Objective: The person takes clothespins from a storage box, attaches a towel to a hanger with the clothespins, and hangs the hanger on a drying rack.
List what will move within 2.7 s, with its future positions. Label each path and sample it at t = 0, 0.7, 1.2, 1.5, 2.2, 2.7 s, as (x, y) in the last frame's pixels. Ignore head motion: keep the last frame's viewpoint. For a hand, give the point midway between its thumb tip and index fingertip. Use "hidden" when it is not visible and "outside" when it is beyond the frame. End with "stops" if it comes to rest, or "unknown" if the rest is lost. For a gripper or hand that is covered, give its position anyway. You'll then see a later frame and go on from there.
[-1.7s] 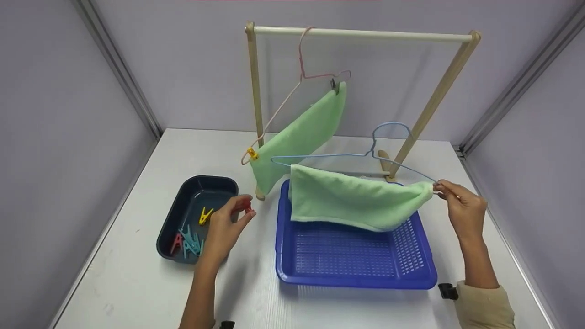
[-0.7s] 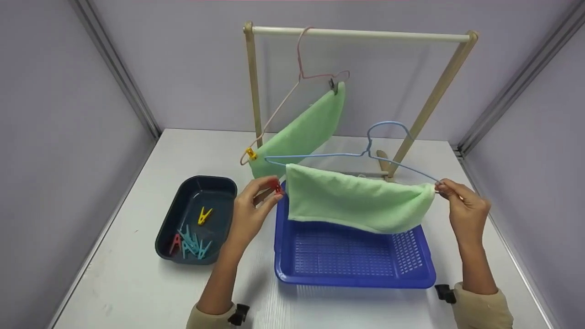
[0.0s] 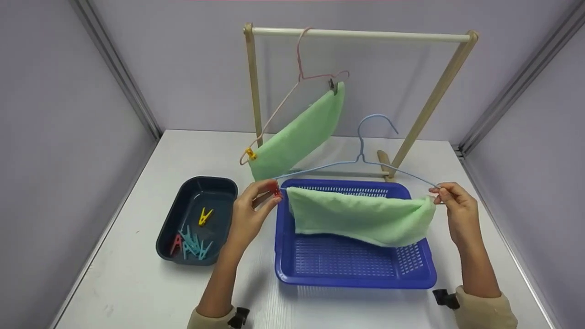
blue wire hanger: (360, 159) (354, 157) (371, 158) stops
right hand: (435, 188) (432, 192) (439, 196) (439, 196) (445, 192) (447, 192)

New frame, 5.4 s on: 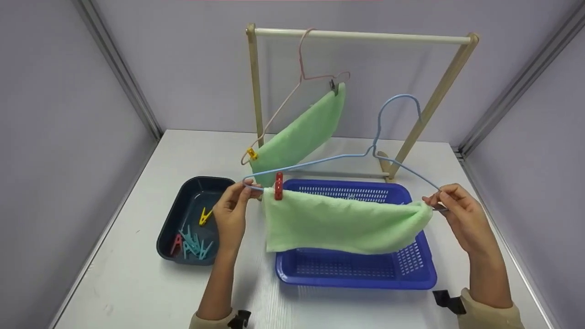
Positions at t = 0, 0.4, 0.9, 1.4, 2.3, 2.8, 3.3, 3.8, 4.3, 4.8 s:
blue wire hanger: (372, 152) (372, 157) (378, 160) (381, 157) (384, 161) (381, 163) (378, 166) stops
left hand: (248, 186) (248, 186) (243, 189) (216, 201) (202, 222) (201, 234) (197, 238) (203, 231) (207, 234) (203, 223)

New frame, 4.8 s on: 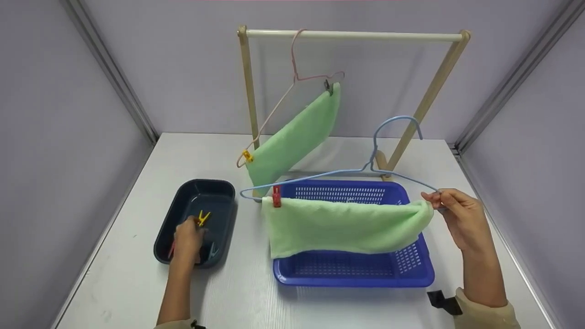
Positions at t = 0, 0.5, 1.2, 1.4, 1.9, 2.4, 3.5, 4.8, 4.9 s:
blue wire hanger: (371, 165) (372, 162) (366, 154) (366, 154) (364, 153) (362, 152) (358, 155) stops
red clothespin: (277, 196) (279, 193) (276, 185) (276, 185) (276, 185) (275, 183) (272, 186) (268, 186) (267, 186)
teal clothespin: hidden (198, 220) (219, 210) (223, 211) (237, 205) (259, 215) (316, 215) (362, 207) (365, 206)
left hand: (200, 225) (203, 220) (214, 203) (219, 200) (233, 200) (256, 213) (313, 215) (362, 205) (365, 205)
right hand: (437, 198) (437, 196) (433, 188) (434, 188) (433, 187) (432, 187) (429, 188) stops

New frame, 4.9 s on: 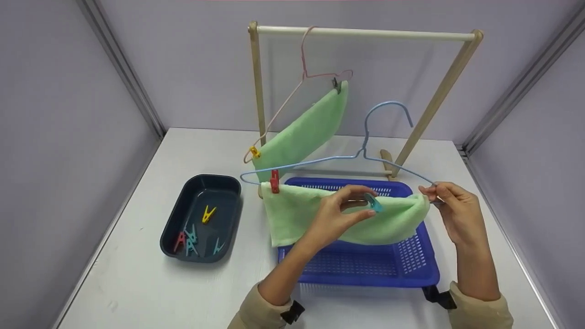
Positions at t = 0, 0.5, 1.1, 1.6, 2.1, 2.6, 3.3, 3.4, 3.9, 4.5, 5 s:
blue wire hanger: (363, 153) (363, 153) (363, 154) (364, 153) (364, 153) (363, 153) (359, 153) (358, 153) (354, 155) stops
light green towel: (356, 231) (316, 209) (317, 209) (320, 209) (325, 210) (325, 211) (328, 212) (328, 213) (330, 215) stops
red clothespin: (274, 182) (275, 181) (275, 181) (274, 182) (272, 181) (271, 181) (268, 183) (268, 184) (263, 186) (261, 188) (260, 190)
teal clothespin: (374, 204) (382, 200) (386, 194) (393, 194) (396, 192) (399, 192) (403, 193) (405, 193) (408, 194) (416, 198) (413, 199)
left hand: (373, 203) (381, 199) (385, 194) (392, 193) (396, 190) (400, 191) (404, 192) (405, 191) (408, 191) (417, 190) (415, 187)

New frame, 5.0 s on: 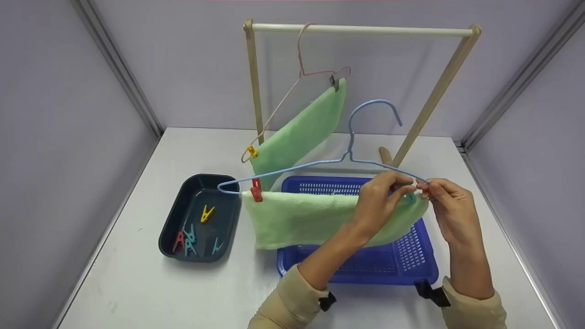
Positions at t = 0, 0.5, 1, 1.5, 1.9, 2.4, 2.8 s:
blue wire hanger: (348, 156) (348, 157) (342, 161) (354, 149) (366, 144) stops
light green towel: (331, 216) (330, 216) (328, 222) (332, 211) (351, 209) stops
red clothespin: (257, 190) (256, 192) (253, 199) (262, 183) (276, 170) (278, 172) (278, 175)
teal clothespin: (411, 197) (413, 200) (409, 204) (415, 191) (424, 192) stops
left hand: (413, 185) (416, 188) (412, 190) (408, 188) (329, 173) (247, 157) (247, 166)
right hand: (426, 184) (425, 184) (422, 184) (430, 183) (439, 183) stops

